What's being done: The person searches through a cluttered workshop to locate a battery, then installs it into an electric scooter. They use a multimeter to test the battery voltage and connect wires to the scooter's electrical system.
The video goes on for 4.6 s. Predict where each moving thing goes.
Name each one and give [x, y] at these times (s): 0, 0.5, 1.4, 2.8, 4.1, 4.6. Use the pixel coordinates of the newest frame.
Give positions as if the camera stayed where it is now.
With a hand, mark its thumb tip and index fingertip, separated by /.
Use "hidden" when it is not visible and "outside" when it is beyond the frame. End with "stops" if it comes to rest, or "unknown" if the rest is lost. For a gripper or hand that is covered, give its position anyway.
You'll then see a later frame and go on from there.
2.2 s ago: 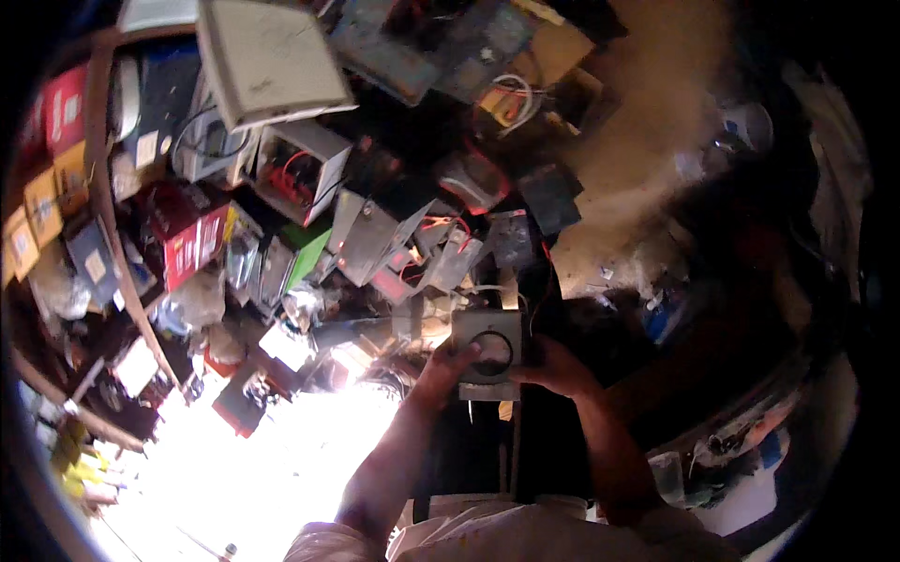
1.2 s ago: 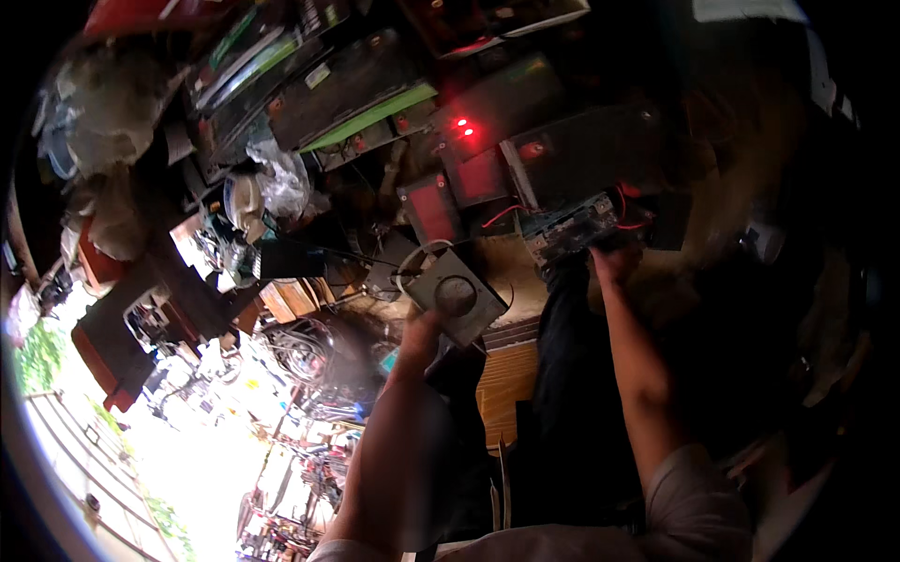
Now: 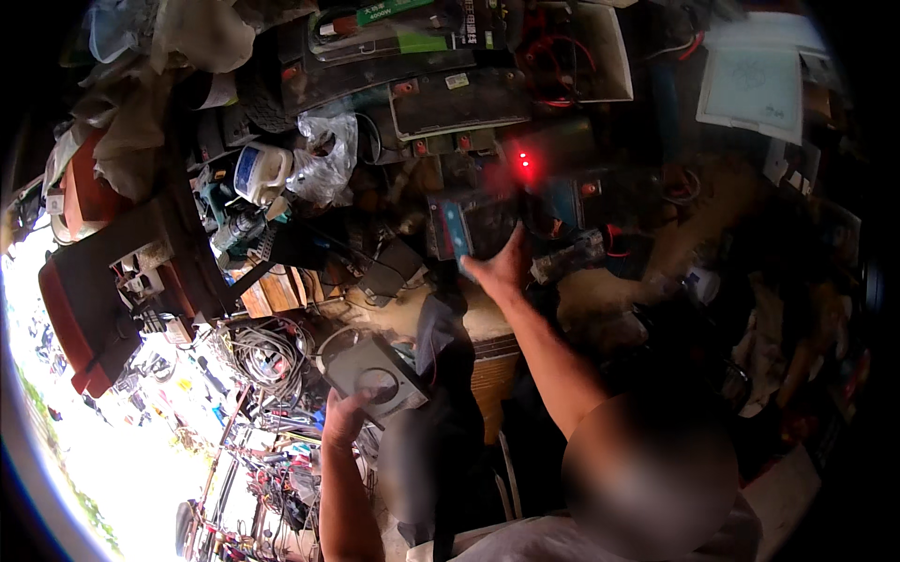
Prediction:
grey battery tester with round dial: [375, 381] [381, 383] [374, 391] [482, 369] [375, 391] [443, 372]
large black battery with teal top: [474, 225] [503, 183] [494, 193] stops
teal and black battery: hidden hidden hidden [615, 259] hidden [578, 244]
left hand: [364, 393]/[367, 368] [372, 398]/[375, 372] [366, 405]/[364, 381] [481, 385]/[466, 353] [372, 412]/[356, 371] [442, 384]/[426, 351]
right hand: [467, 258]/[517, 220] [481, 207]/[535, 179] [461, 234]/[450, 247] [604, 257]/[631, 251] [440, 259]/[460, 226] [562, 270]/[592, 269]

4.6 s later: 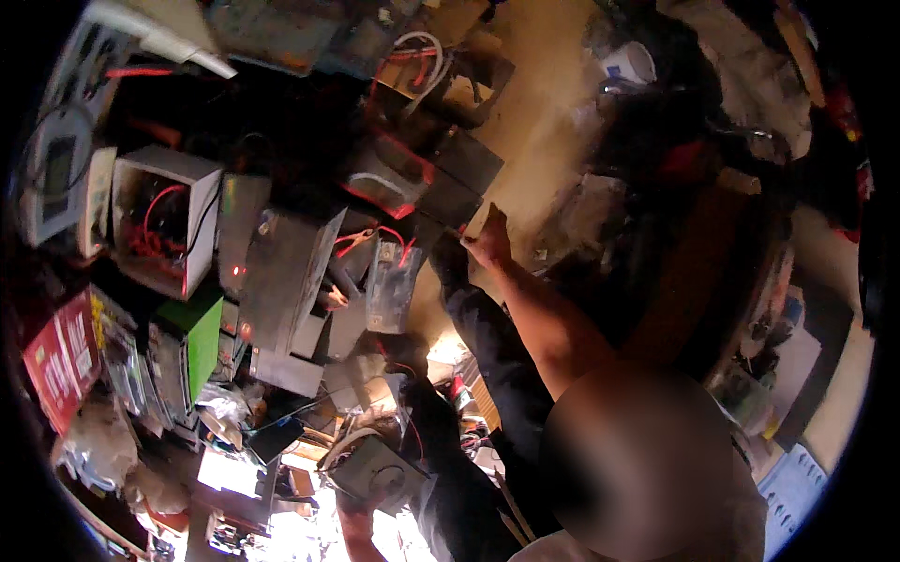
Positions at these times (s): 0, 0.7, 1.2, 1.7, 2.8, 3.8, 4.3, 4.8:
grey battery tester with round dial: [380, 475] [377, 457] [376, 478] [354, 515] [417, 523] [414, 512] [383, 524] [373, 497]
teal and black battery: [447, 202] [455, 216] [458, 212] [550, 270] [339, 446] [354, 484] stops
left hand: [379, 489]/[358, 469] [384, 461]/[359, 438] [384, 487]/[357, 460] [366, 532]/[334, 506] [422, 531]/[422, 520] [417, 521]/[420, 506] [394, 535]/[384, 524] [386, 513]/[351, 493]
right hand: [458, 240]/[487, 204] [462, 246]/[491, 206] [467, 244]/[487, 205] [566, 314]/[566, 261] [358, 480]/[310, 461] [362, 494]/[342, 483] [369, 391]/[371, 364] [495, 234]/[518, 201]

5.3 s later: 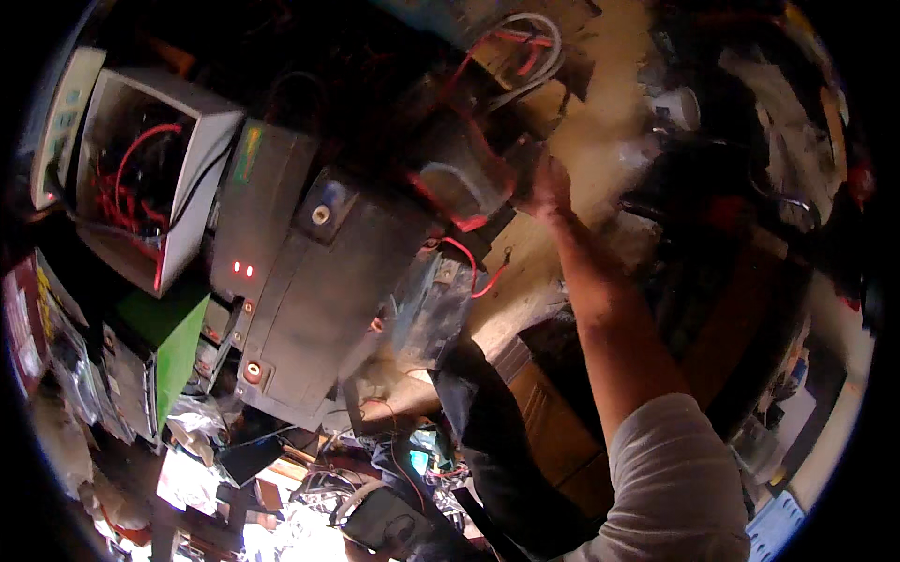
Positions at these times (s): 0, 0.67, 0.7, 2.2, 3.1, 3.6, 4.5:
grey battery tester with round dial: [387, 524] [358, 558] [355, 559] [377, 557] [385, 531] [382, 502] [373, 528]
teal and black battery: [525, 169] [504, 394] [481, 402] [341, 507] stops
teal and black battery: hidden hidden hidden hidden hidden [499, 162] [531, 280]
left hand: [398, 528]/[360, 502] outside/[351, 553] outside/[350, 555] outside/[380, 554] [395, 547]/[360, 515] [399, 506]/[365, 480] [386, 530]/[354, 502]
right hand: [510, 198]/[540, 147] [526, 431]/[487, 365] [512, 446]/[461, 383] [354, 468]/[345, 443] [497, 271]/[518, 251] [487, 175]/[481, 156] [524, 298]/[548, 265]

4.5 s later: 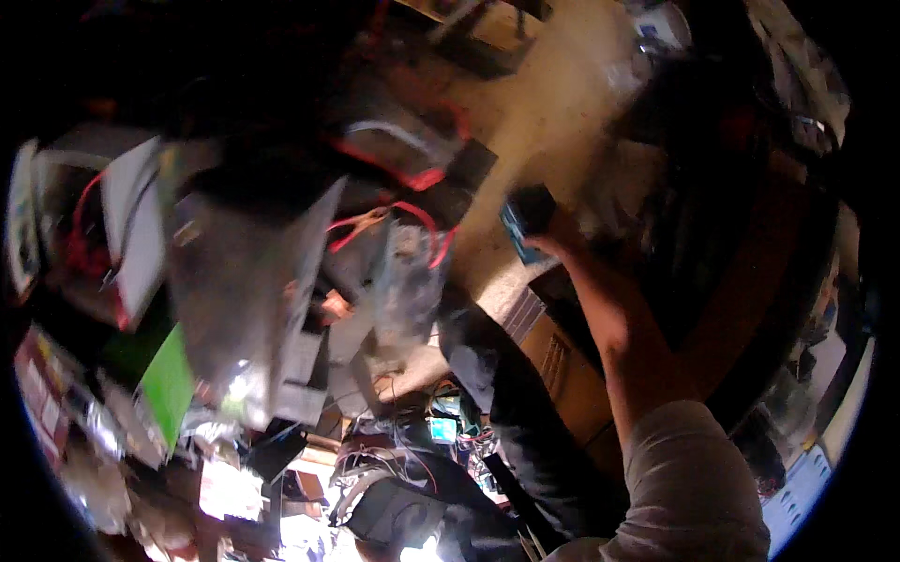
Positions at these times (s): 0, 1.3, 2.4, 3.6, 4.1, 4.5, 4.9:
grey battery tester with round dial: [397, 517] [449, 534] [392, 553] hidden hidden outside outside
teal and black battery: [529, 221] [354, 515] hidden hidden hidden hidden hidden
teal and black battery: [471, 164] hidden hidden [453, 159] [483, 168] [584, 314] [609, 334]
left hand: [409, 518]/[375, 493] [455, 545]/[455, 527] outside/[385, 548] unknown
right hand: [524, 241]/[545, 200] [361, 513]/[333, 513] [406, 410]/[405, 386] [462, 186]/[470, 145] [486, 200]/[504, 151] [604, 343]/[605, 266] [646, 367]/[616, 271]

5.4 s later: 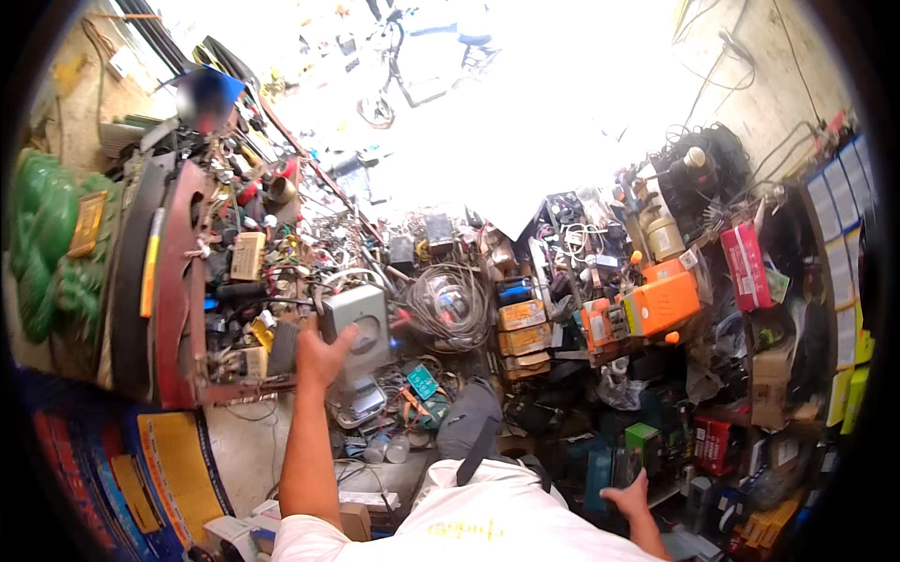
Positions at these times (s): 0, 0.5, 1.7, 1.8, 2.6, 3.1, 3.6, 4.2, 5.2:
grey battery tester with round dial: [357, 329] [342, 319] [340, 90] [330, 83] [356, 109] [410, 106] [434, 129] [429, 136] [415, 162]
teal and black battery: [613, 475] [632, 281] [457, 79] [461, 72] [484, 90] [472, 70] [418, 85] [429, 84] [431, 82]
left hand: [354, 332]/[332, 317] [344, 328]/[305, 307] [341, 90]/[325, 99] [328, 82]/[315, 92] [355, 102]/[352, 108] [410, 107]/[397, 107] [435, 129]/[428, 128] [431, 133]/[427, 133] [416, 161]/[410, 162]
right hand: [604, 496]/[643, 467] [666, 302]/[639, 284] [463, 78]/[463, 90] [467, 70]/[467, 84] [488, 90]/[489, 100] [478, 76]/[486, 70] [428, 94]/[419, 81] [427, 93]/[419, 88] [447, 108]/[441, 108]

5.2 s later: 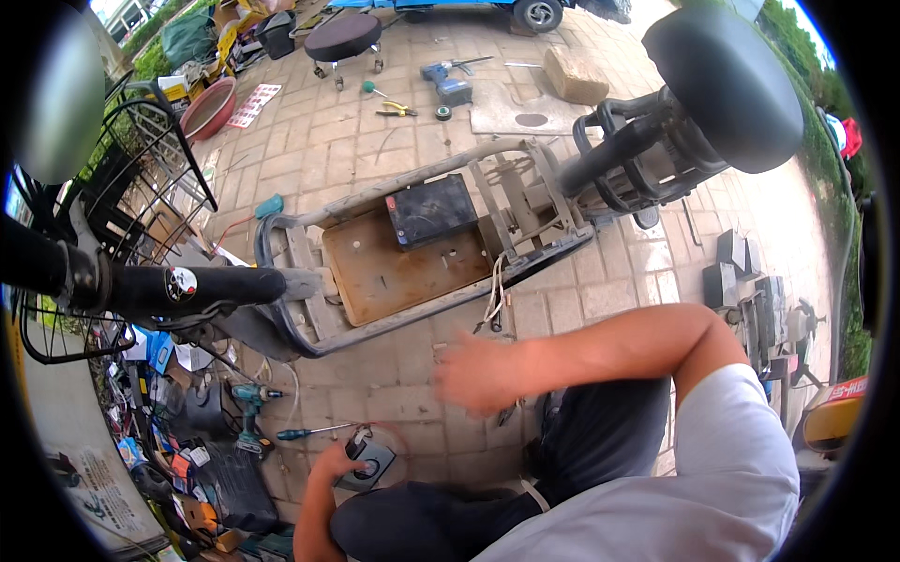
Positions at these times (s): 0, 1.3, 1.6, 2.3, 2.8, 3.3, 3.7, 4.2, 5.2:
grey battery tester with round dial: [364, 461] [350, 478] [322, 512] [299, 482] stops
teal and black battery: hidden hidden hidden hidden hidden outside [270, 533] [396, 284] [420, 273]
left hand: [366, 469]/[353, 447] [351, 483]/[342, 463] [312, 477]/[303, 476] unknown
right hand: [478, 418]/[453, 395] [408, 359]/[390, 315] [413, 344]/[392, 313] [396, 274]/[388, 254] [382, 294]/[370, 279] [350, 456]/[333, 436] [298, 504]/[312, 462] [381, 281]/[379, 203] [389, 258]/[407, 245]

